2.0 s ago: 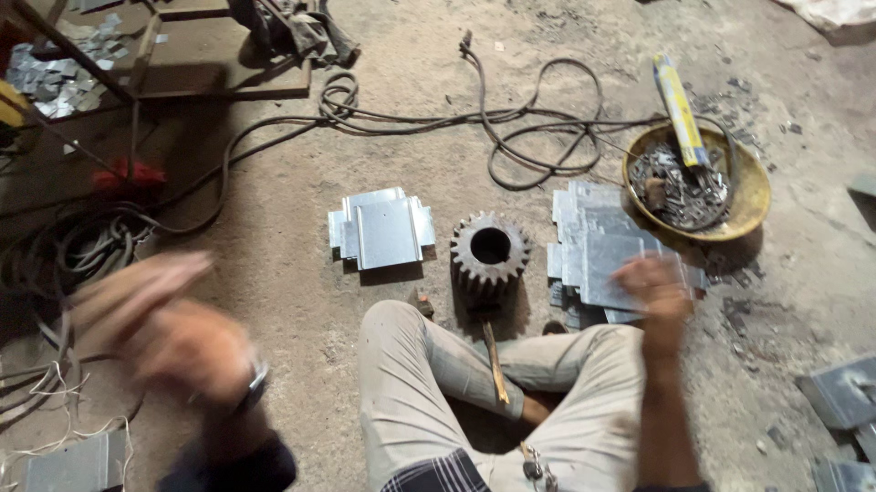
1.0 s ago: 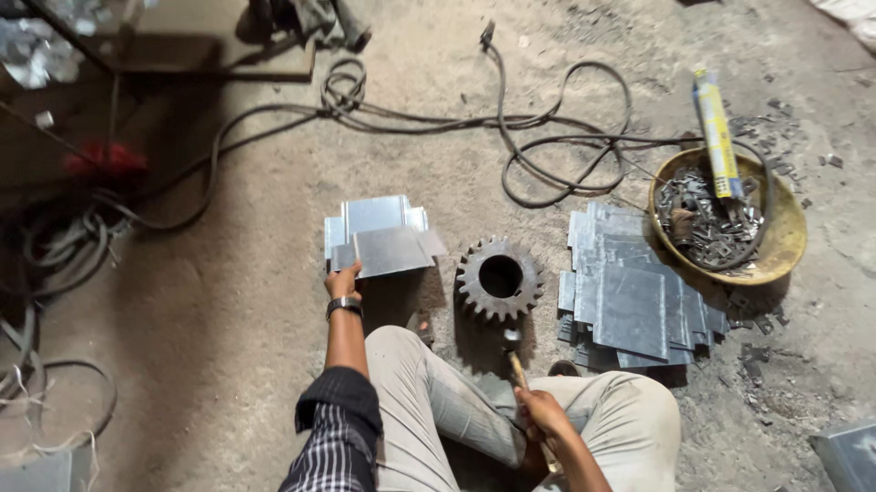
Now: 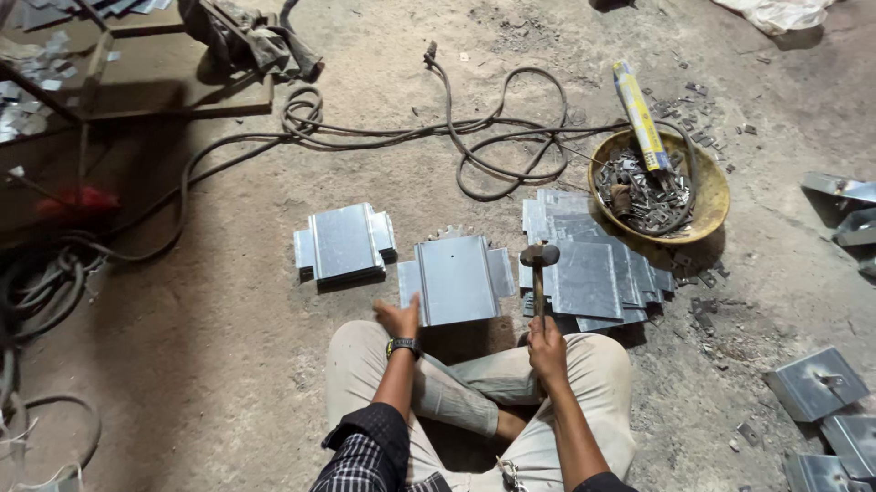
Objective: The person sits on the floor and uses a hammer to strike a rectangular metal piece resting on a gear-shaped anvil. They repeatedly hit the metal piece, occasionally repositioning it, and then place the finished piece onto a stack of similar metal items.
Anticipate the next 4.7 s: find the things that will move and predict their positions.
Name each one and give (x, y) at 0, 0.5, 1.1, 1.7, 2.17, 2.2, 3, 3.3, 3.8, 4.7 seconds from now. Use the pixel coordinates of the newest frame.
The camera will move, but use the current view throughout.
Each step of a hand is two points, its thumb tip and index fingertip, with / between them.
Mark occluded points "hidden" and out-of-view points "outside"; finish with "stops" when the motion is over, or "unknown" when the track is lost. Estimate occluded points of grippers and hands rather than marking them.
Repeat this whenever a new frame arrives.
wooden-handled hammer: (538, 286) (521, 288) (485, 274) (489, 268) (496, 255) (490, 262) (497, 266) (532, 228) (514, 224) (502, 246)
tabbed rectangular metal plate: (456, 280) (456, 296) (448, 304) (450, 303) (453, 298) (453, 299) (450, 298) (448, 294) (450, 293) (454, 288)
left hand: (421, 291)/(383, 293) (430, 294)/(409, 288) (420, 303)/(398, 301) (423, 301)/(400, 300) (427, 297)/(403, 296) (427, 296)/(403, 295) (424, 291)/(399, 291) stops
right hand: (535, 318)/(529, 327) (523, 313)/(519, 325) (498, 288)/(502, 294) (503, 290)/(507, 297) (502, 289)/(503, 295) (499, 291)/(502, 297) (508, 293)/(510, 299) (521, 266)/(517, 272) (515, 270)/(511, 283) (501, 279)/(502, 286)

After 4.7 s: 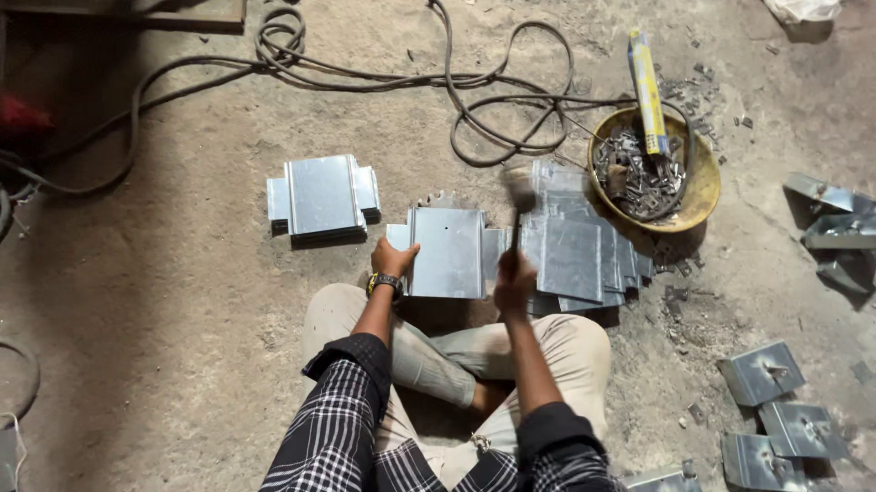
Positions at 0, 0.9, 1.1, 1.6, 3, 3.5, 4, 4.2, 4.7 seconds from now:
wooden-handled hammer: (517, 221) (515, 216) (592, 215) (526, 218) (516, 217) (483, 238) (548, 228) (484, 239) (543, 235)
tabbed rectangular metal plate: (446, 253) (443, 247) (444, 248) (444, 247) (437, 238) stops
left hand: (419, 248)/(393, 244) (416, 238)/(387, 235) (417, 242)/(389, 239) (418, 237)/(389, 233) (411, 230)/(381, 230) stops
right hand: (507, 253)/(505, 260) (514, 259)/(510, 269) (549, 257)/(540, 266) (522, 258)/(515, 279) (513, 257)/(509, 271) (491, 258)/(491, 272) (519, 255)/(515, 269) (491, 262)/(493, 277) (517, 263)/(510, 272)

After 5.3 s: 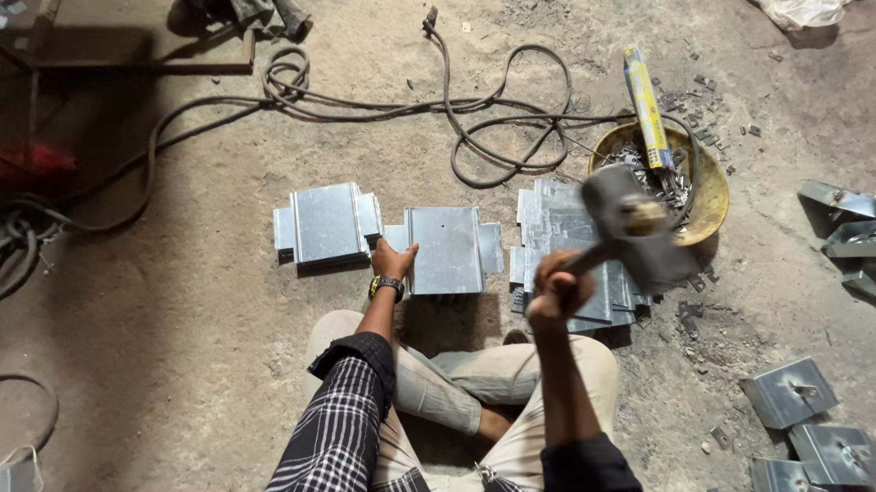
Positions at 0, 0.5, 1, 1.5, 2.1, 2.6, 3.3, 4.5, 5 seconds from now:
wooden-handled hammer: (602, 249) (592, 221) (502, 247) (521, 241) (617, 262) (585, 216) (588, 229) (514, 252) (503, 257)
tabbed rectangular metal plate: (443, 250) (445, 248) (446, 247) (441, 241) (444, 241) (443, 239) (437, 226) stops
left hand: (416, 244)/(387, 245) (418, 243)/(390, 244) (418, 240)/(389, 240) (414, 237)/(385, 239) (416, 236)/(387, 238) (416, 236)/(386, 235) (411, 227)/(384, 231) (416, 221)/(382, 219) (417, 226)/(387, 228)
right hand: (560, 276)/(543, 282) (559, 265)/(554, 274) (504, 280)/(510, 291) (509, 270)/(510, 277) (554, 279)/(544, 280) (553, 270)/(545, 284) (558, 280)/(547, 292) (515, 283)/(513, 298) (507, 288)/(507, 301)

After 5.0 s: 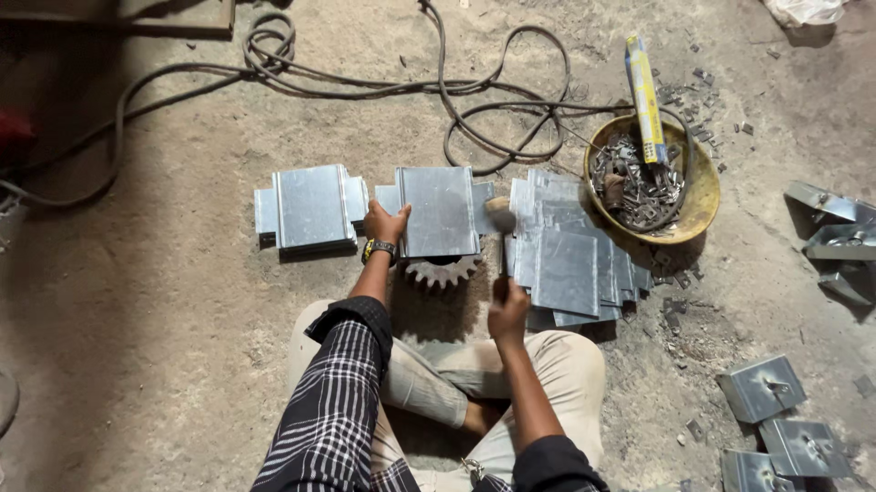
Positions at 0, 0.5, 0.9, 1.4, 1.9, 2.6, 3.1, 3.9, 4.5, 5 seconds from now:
wooden-handled hammer: (501, 245) (589, 247) (526, 229) (493, 251) (498, 245) (496, 249) (489, 253) (503, 244) (493, 259) (495, 265)
right hand: (504, 276)/(503, 289) (545, 278)/(535, 283) (522, 270)/(516, 293) (501, 277)/(500, 283) (502, 279)/(503, 288) (504, 280)/(505, 293) (505, 279)/(505, 291) (511, 287)/(506, 300) (505, 288)/(502, 299) (504, 292)/(502, 307)

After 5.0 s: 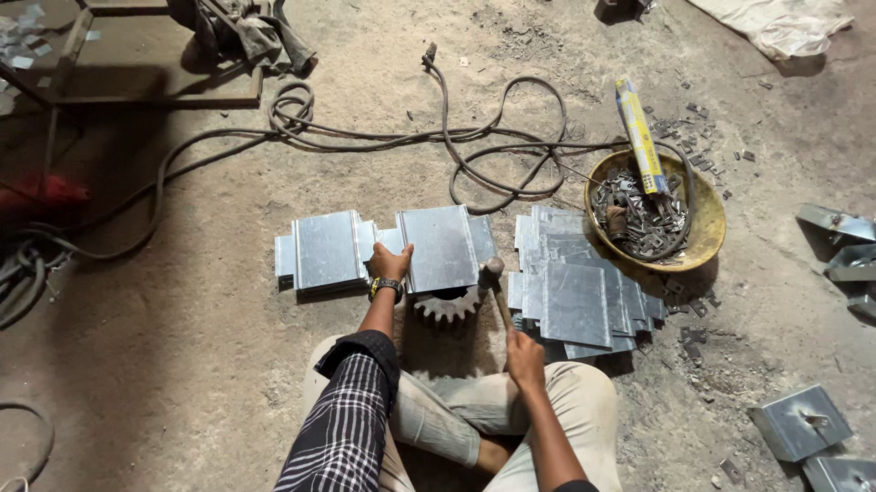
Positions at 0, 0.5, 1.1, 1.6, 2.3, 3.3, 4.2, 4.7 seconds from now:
wooden-handled hammer: (500, 297) (535, 274) (541, 272) (512, 266) (504, 271) (490, 277) (531, 233) (531, 239)
tabbed rectangular metal plate: (438, 249) (442, 256) (444, 255) (443, 255) (443, 259) (441, 261) (442, 282) (442, 288)
left hand: (412, 243)/(382, 246) (414, 250)/(386, 251) (415, 250)/(386, 250) (417, 252)/(386, 252) (416, 255)/(387, 256) (416, 258)/(386, 259) (414, 277)/(384, 276) (413, 279)/(382, 276)
right hand: (510, 323)/(509, 339) (524, 311)/(524, 326) (530, 312)/(525, 327) (515, 307)/(516, 319) (503, 298)/(504, 308) (502, 304)/(504, 316) (518, 275)/(511, 287) (518, 282)/(515, 293)

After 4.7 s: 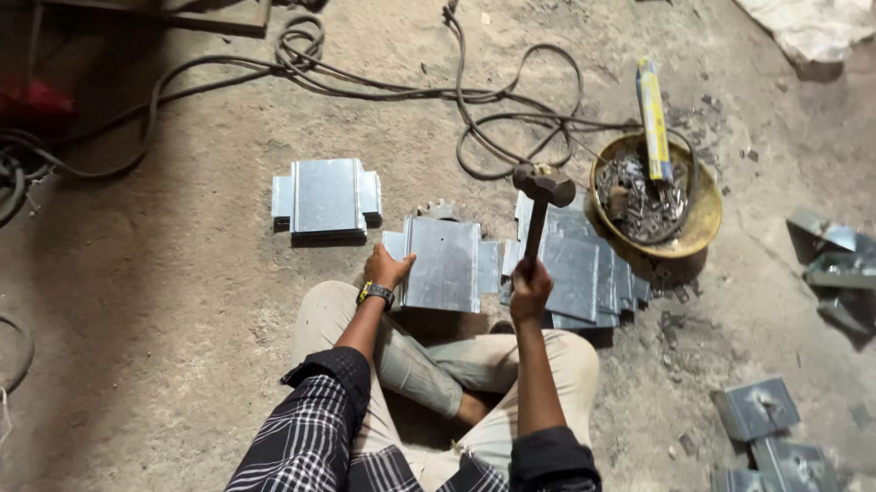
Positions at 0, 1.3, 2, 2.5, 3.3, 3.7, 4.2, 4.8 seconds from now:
wooden-handled hammer: (537, 221) (495, 247) (504, 233) (491, 249) (500, 235) (501, 237) (507, 234) (493, 245)
tabbed rectangular metal plate: (442, 265) (439, 253) (440, 246) (437, 242) (438, 239) (437, 240) (433, 240) (422, 246)
left hand: (414, 254)/(382, 249) (413, 242)/(382, 239) (411, 239)/(381, 237) (410, 234)/(380, 234) (411, 232)/(380, 231) (410, 231)/(378, 229) (408, 231)/(376, 227) (398, 232)/(363, 229)
right hand: (520, 264)/(516, 274) (504, 273)/(503, 284) (502, 262)/(502, 274) (497, 277)/(498, 287) (507, 274)/(503, 288) (505, 273)/(501, 286) (516, 272)/(511, 287) (499, 276)/(498, 285)

